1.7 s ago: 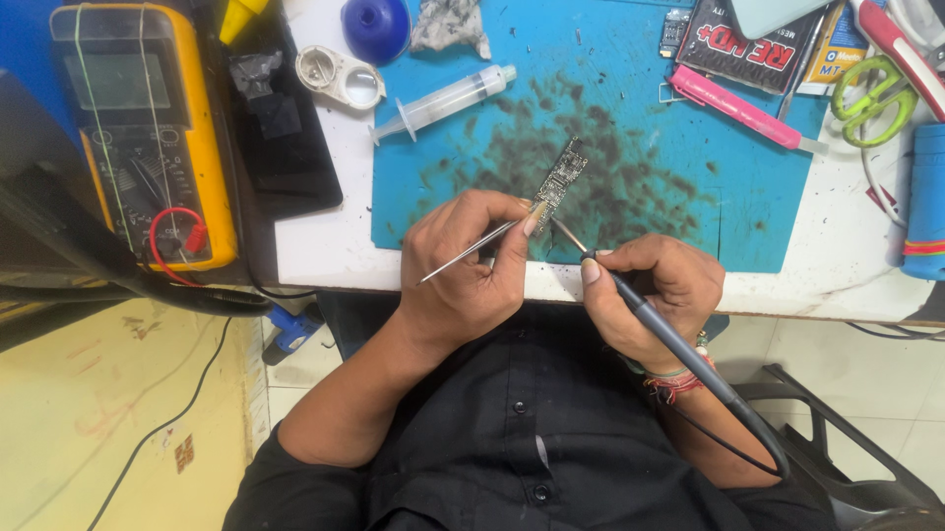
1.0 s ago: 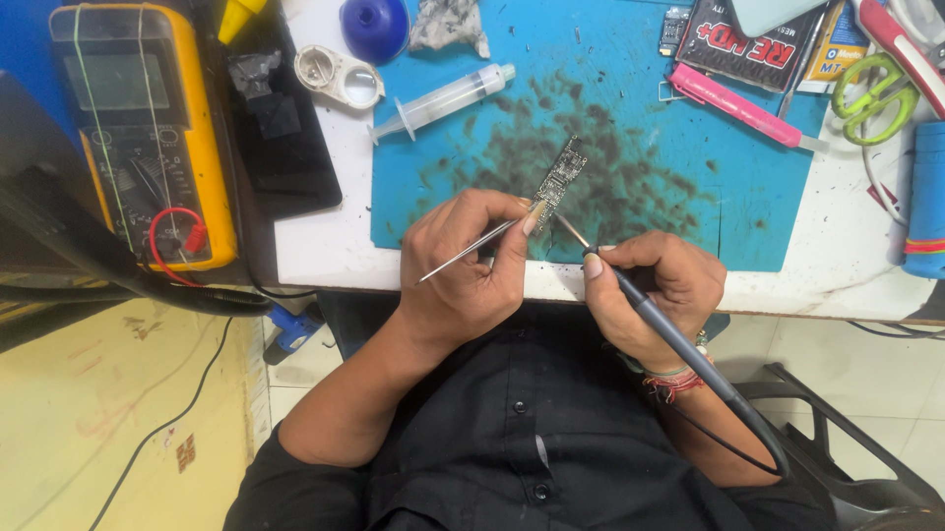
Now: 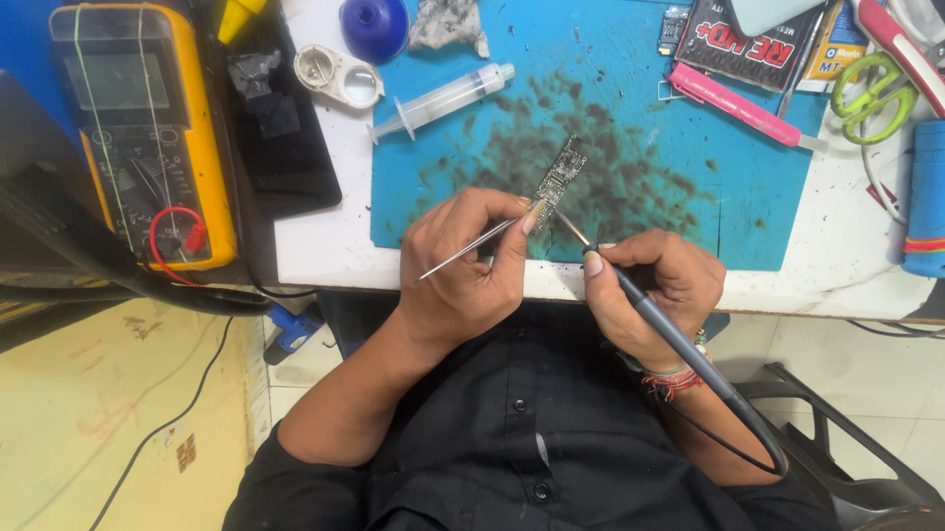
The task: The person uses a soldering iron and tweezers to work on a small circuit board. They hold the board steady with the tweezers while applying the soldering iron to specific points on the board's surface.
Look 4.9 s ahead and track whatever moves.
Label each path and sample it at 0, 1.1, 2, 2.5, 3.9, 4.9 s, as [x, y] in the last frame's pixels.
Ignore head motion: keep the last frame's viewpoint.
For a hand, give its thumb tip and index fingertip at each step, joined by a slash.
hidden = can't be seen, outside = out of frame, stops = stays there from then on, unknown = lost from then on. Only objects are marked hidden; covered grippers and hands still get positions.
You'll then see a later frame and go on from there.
grey soldering iron: [659, 323] [660, 329] [659, 333] [659, 315] [660, 317] [611, 245]
metal tweezers: [474, 245] [474, 246] [474, 246] [472, 248] [478, 246] [450, 252]
left hand: [526, 216]/[516, 213] [525, 217]/[516, 215] [525, 217]/[517, 212] [526, 216]/[518, 211] [526, 217]/[518, 212] [515, 220]/[496, 209]
right hand: [594, 250]/[612, 254] [592, 262]/[612, 264] [585, 267]/[606, 270] [603, 242]/[624, 238] [599, 241]/[616, 242] [601, 212]/[590, 155]

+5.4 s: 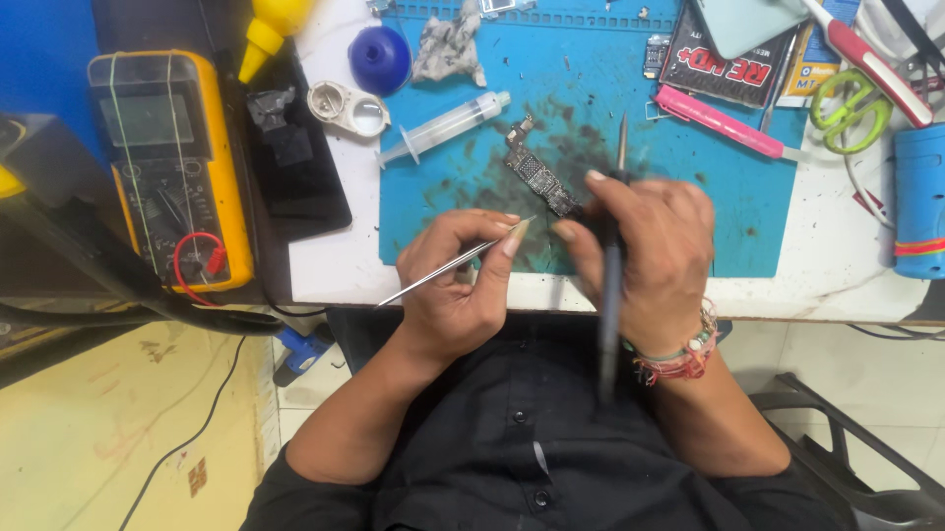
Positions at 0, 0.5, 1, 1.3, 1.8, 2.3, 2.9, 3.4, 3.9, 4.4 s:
grey soldering iron: [613, 265] [649, 311] [652, 313] [649, 317] [640, 316] [638, 311] stops
metal tweezers: [453, 263] [457, 230] [470, 240] stops
left hand: [510, 235]/[498, 229] [514, 210]/[505, 208] [526, 215]/[514, 205] [522, 215]/[513, 205] stops
right hand: [560, 222]/[594, 178] [596, 258]/[605, 237] [586, 255]/[600, 246] [588, 261]/[605, 252] [579, 258]/[593, 248] [573, 254]/[589, 242] [576, 255]/[589, 242] [578, 253]/[593, 241] [578, 255]/[592, 243] [580, 247]/[597, 235]

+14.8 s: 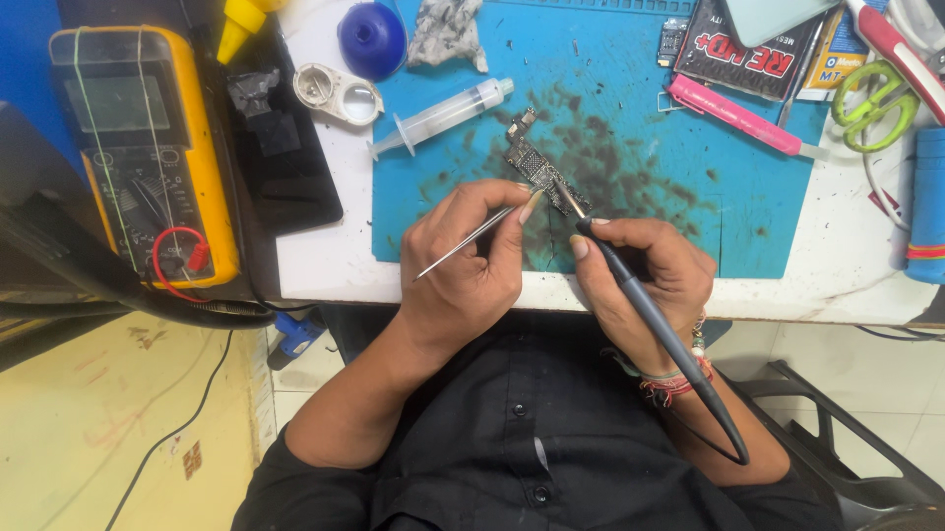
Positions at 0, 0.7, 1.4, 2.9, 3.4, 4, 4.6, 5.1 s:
metal tweezers: [472, 236] [472, 237] [473, 237] [457, 226] stops

